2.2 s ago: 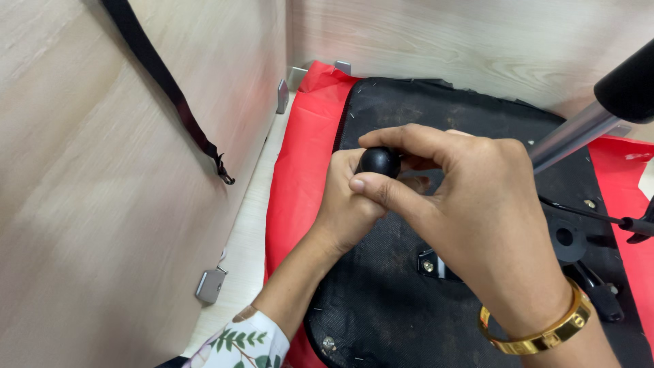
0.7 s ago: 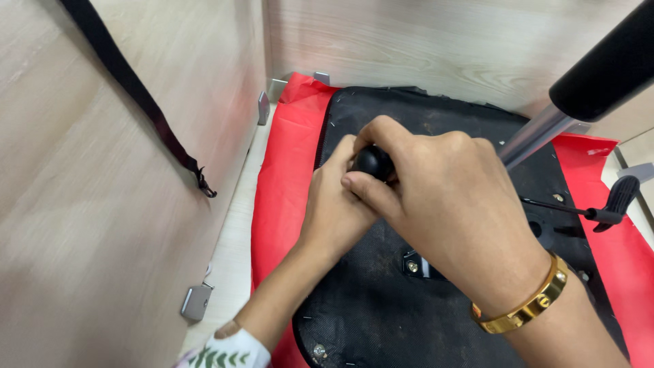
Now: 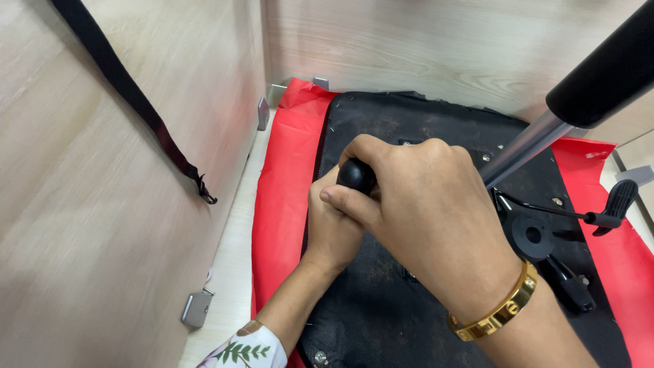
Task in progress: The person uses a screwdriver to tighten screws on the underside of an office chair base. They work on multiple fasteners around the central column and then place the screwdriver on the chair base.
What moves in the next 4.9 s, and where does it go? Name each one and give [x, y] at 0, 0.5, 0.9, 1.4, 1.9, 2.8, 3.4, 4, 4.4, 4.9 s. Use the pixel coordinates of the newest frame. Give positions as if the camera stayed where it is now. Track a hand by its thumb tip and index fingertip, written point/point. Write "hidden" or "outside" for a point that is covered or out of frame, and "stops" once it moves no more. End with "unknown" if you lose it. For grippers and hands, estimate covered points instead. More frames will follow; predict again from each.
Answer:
black-handled screwdriver: [356, 178] [354, 183] [350, 193] [361, 187] [370, 192] [369, 190] [352, 205] [362, 215] [360, 214] [355, 219]
left hand: [373, 184]/[373, 191] [381, 199]/[375, 195] [391, 204]/[379, 197] [396, 210]/[387, 206] [387, 211]/[387, 185] [386, 216]/[362, 194] [358, 232]/[330, 203] [353, 231]/[348, 198] [349, 229]/[344, 199] [350, 230]/[340, 204]
right hand: [324, 196]/[359, 167] [334, 196]/[369, 174] [331, 187]/[371, 185] [335, 186]/[384, 183] [360, 206]/[376, 164] [344, 178]/[381, 165] [355, 214]/[337, 186] [375, 209]/[357, 180] [388, 205]/[361, 180] [375, 209]/[352, 186]

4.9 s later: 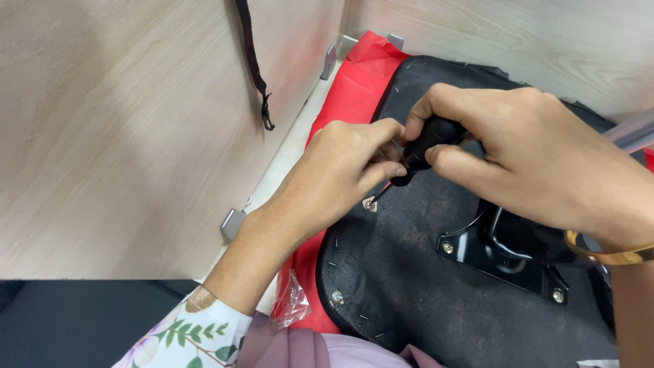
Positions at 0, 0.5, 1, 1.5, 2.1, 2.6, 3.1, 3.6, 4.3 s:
black-handled screwdriver: [414, 157] [412, 155] [410, 158] [406, 160] [417, 130] [405, 131] [406, 134] [423, 137] [426, 131]
left hand: [405, 169]/[400, 141] [407, 177]/[403, 154] [409, 181]/[403, 164] [412, 178]/[399, 159] [415, 170]/[399, 155] [418, 151]/[413, 160] [410, 178]/[405, 172] [447, 156]/[432, 165] [434, 172]/[430, 160]
right hand: [441, 148]/[420, 122] [402, 129]/[400, 127] [404, 135]/[406, 135] [413, 148]/[404, 145] [404, 122]/[414, 108] [382, 127]/[415, 115] [391, 140]/[416, 101] [408, 148]/[419, 118] [403, 127]/[426, 104]

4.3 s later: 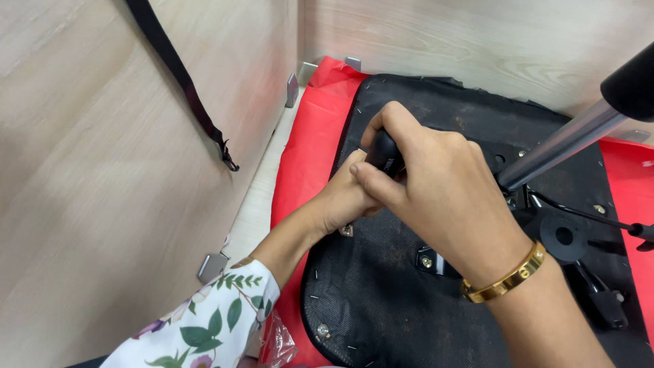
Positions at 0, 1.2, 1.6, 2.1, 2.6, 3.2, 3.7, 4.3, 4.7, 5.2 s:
black-handled screwdriver: [382, 159] [380, 167] [386, 164] [389, 165] [383, 164] [409, 171] [383, 172] [418, 204] [391, 197] [393, 196]
left hand: [399, 194]/[394, 182] [405, 192]/[397, 188] [406, 180]/[392, 181] [402, 180]/[402, 189] [395, 189]/[394, 188] [407, 202]/[404, 183] [401, 203]/[396, 205] [376, 230]/[369, 208] [353, 234]/[348, 224] [356, 231]/[352, 221]
right hand: [354, 164]/[373, 139] [361, 182]/[386, 149] [369, 168]/[377, 145] [376, 173]/[383, 152] [359, 168]/[380, 150] [384, 176]/[406, 156] [357, 177]/[403, 162] [424, 195]/[439, 182] [376, 212]/[391, 184] [387, 211]/[401, 184]

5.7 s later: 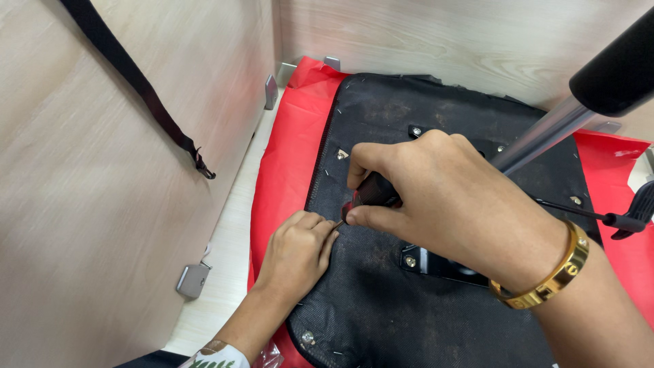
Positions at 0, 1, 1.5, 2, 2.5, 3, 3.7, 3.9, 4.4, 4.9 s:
black-handled screwdriver: [364, 198] [352, 195] [359, 191] [352, 189] [338, 188] [353, 192] [355, 197] [348, 204] [353, 192] [356, 195]
left hand: [335, 233]/[332, 225] [337, 235]/[333, 228] [337, 234]/[335, 223] [339, 234]/[332, 229] [339, 234]/[332, 227] [338, 234]/[331, 229] [338, 233]/[332, 231] [338, 234]/[331, 232] [338, 235]/[331, 229] [387, 230]/[368, 182]
right hand: [355, 217]/[366, 189] [353, 214]/[348, 185] [355, 215]/[355, 177] [343, 213]/[367, 185] [324, 201]/[359, 184] [335, 213]/[358, 187] [342, 218]/[369, 182] [351, 225]/[376, 193] [344, 212]/[387, 186] [347, 202]/[376, 186]

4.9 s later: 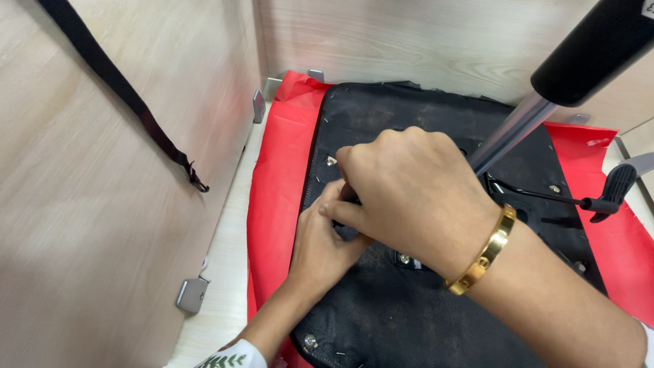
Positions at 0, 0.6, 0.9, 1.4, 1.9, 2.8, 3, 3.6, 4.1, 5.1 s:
black-handled screwdriver: [347, 194] [351, 180] [347, 199] [340, 229] [404, 227] [352, 191] [348, 200] [351, 186] [340, 187] [342, 177]
left hand: [379, 226]/[359, 182] [375, 187]/[377, 203] [379, 197]/[383, 197] [376, 216]/[366, 207] [340, 250]/[340, 238] [339, 239]/[333, 231] stops
right hand: [339, 201]/[366, 185] [340, 174]/[383, 183] [333, 171]/[375, 183] [336, 166]/[380, 168] [422, 216]/[447, 214] [324, 168]/[365, 168] [327, 165]/[356, 166] [325, 196]/[354, 177] [314, 196]/[342, 176] [314, 181]/[342, 164]

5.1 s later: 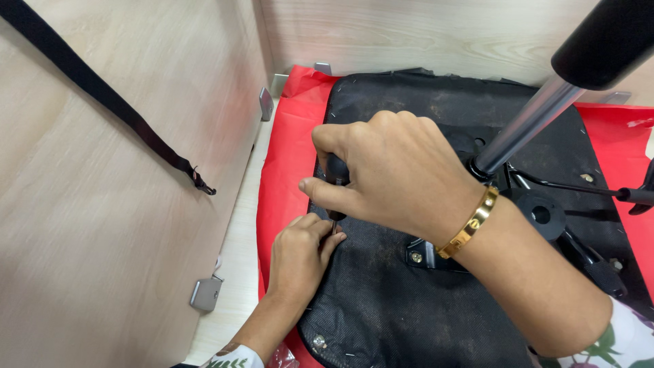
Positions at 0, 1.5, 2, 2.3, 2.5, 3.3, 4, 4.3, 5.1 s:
black-handled screwdriver: [336, 179] [334, 168] [390, 188] [426, 178] [428, 207] [413, 227] stops
left hand: [344, 237]/[333, 232] [367, 196]/[357, 192] [364, 235]/[351, 200] [341, 235]/[341, 230] [338, 234]/[339, 226] [344, 178]/[356, 160] [336, 158]/[344, 146] [338, 158]/[346, 148] [333, 163]/[353, 149]
right hand: [308, 185]/[337, 165] [311, 167]/[365, 164] [382, 168]/[418, 160] [434, 176]/[463, 164] [429, 211]/[458, 199] [419, 254]/[429, 235] stops

